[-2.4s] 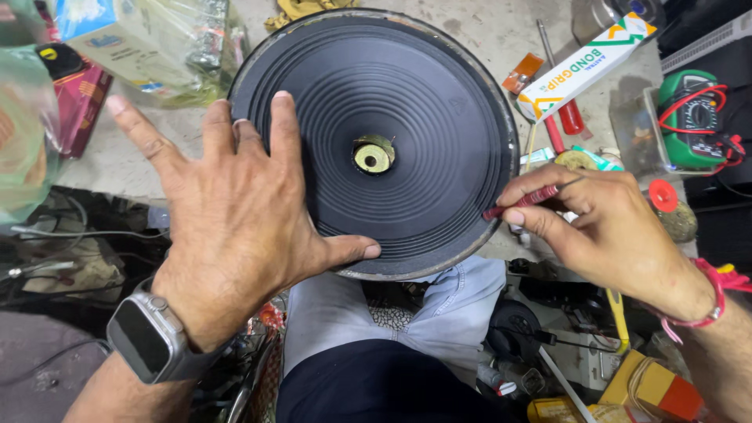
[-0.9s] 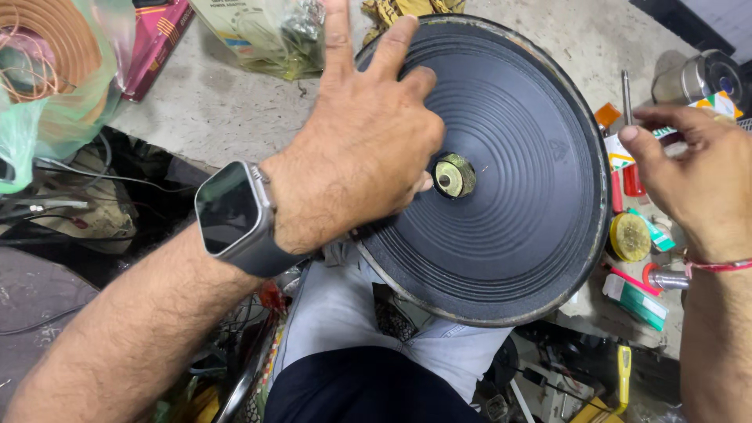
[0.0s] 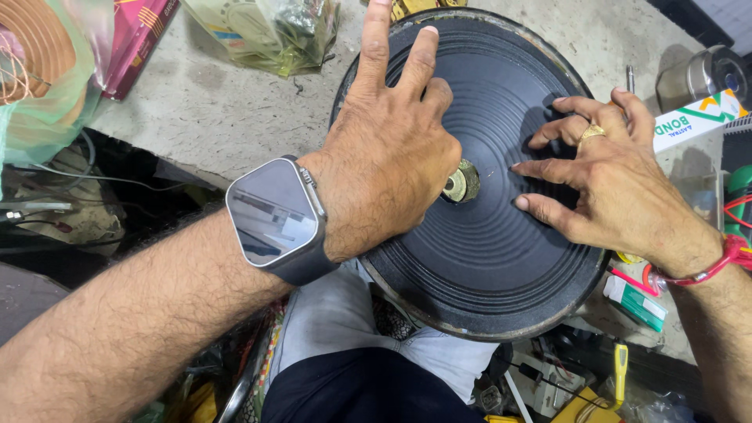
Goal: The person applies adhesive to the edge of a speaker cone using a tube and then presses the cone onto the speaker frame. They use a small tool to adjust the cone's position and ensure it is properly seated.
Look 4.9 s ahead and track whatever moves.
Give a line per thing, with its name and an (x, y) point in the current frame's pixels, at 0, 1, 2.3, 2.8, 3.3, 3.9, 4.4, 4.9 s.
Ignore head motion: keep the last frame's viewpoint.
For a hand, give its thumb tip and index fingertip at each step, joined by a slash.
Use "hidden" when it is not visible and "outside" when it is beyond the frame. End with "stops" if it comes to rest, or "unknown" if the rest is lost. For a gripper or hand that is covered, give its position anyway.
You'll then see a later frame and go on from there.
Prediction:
black round speaker with ribbed cone: (472, 176) (492, 200) (500, 216) (485, 200) (477, 211) (493, 191) (488, 167) (516, 148)
left hand: (404, 175)/(404, 163) (398, 268)/(325, 123) (313, 160)/(323, 108) (384, 56)/(358, 73) (390, 33)/(361, 71) (391, 75)/(389, 40) (361, 115)/(345, 55) (356, 33)/outside
right hand: (523, 212)/(523, 178) (661, 233)/(632, 190) (610, 374)/(658, 293) (650, 308)/(663, 230) (557, 407)/(673, 293) (706, 247)/(669, 178) (717, 151)/(647, 139) outside/(659, 152)

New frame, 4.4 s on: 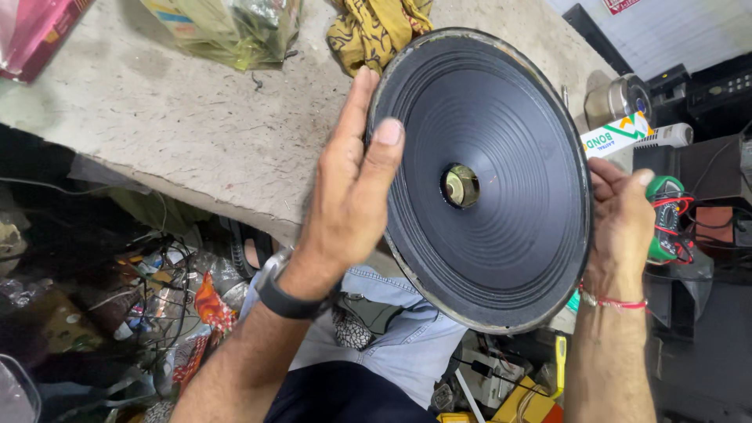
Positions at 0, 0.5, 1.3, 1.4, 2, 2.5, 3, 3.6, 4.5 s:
black round speaker with ribbed cone: (476, 183) (502, 167) (527, 172) (531, 175) (534, 159) (533, 152) (531, 160) (535, 167) (525, 179)
left hand: (383, 125)/(359, 68) (377, 48)/(429, 21) (434, 61)/(467, 54) (448, 70)/(477, 60) outside/(445, 32) outside/(451, 30) (431, 23)/(453, 30) (445, 47)/(465, 43) (419, 92)/(432, 65)
right hand: (653, 180)/(597, 167) (686, 226)/(609, 178) (684, 210)/(660, 191) (679, 209)/(667, 195) (712, 209)/(716, 190) (710, 179)/(707, 166) (709, 193)/(692, 176) (723, 222)/(681, 203) (647, 263)/(647, 233)

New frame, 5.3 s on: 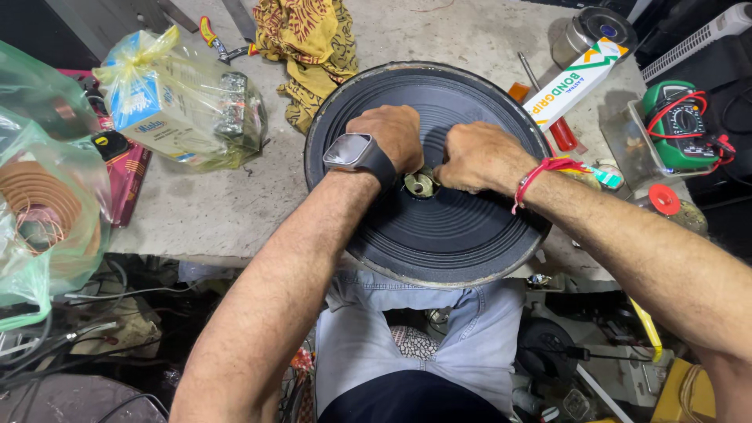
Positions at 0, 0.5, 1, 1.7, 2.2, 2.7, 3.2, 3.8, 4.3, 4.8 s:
left hand: (403, 158)/(398, 143) (409, 156)/(399, 159) (408, 155)/(396, 164) (410, 169)/(397, 166) (408, 173)/(398, 155) (406, 176)/(401, 153) (400, 177)/(402, 157) (415, 178)/(403, 172) stops
right hand: (445, 175)/(471, 186) (432, 186)/(462, 183) (443, 176)/(463, 171) (432, 180)/(460, 153) (434, 175)/(456, 184) (431, 183)/(451, 189) (430, 179)/(443, 182) (435, 178)/(452, 185) (433, 182)/(444, 187) (431, 177)/(443, 181)

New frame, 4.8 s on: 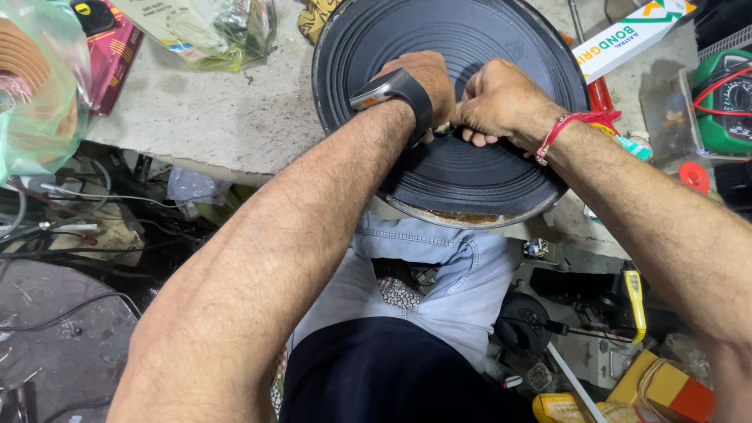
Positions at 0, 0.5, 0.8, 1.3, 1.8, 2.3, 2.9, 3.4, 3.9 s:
left hand: (437, 115)/(422, 108) (433, 105)/(420, 71) (427, 105)/(429, 83) (430, 116)/(434, 87) (432, 123)/(416, 108) (420, 115)/(424, 95) (428, 129)/(417, 126) (432, 123)/(457, 109) (447, 106)/(440, 76)
right hand: (451, 116)/(463, 123) (448, 116)/(472, 122) (445, 117)/(462, 124) (452, 119)/(463, 124) (448, 128)/(465, 138) (459, 138)/(459, 120) (467, 145)/(488, 138) (465, 138)/(465, 129) (461, 121)/(484, 119)

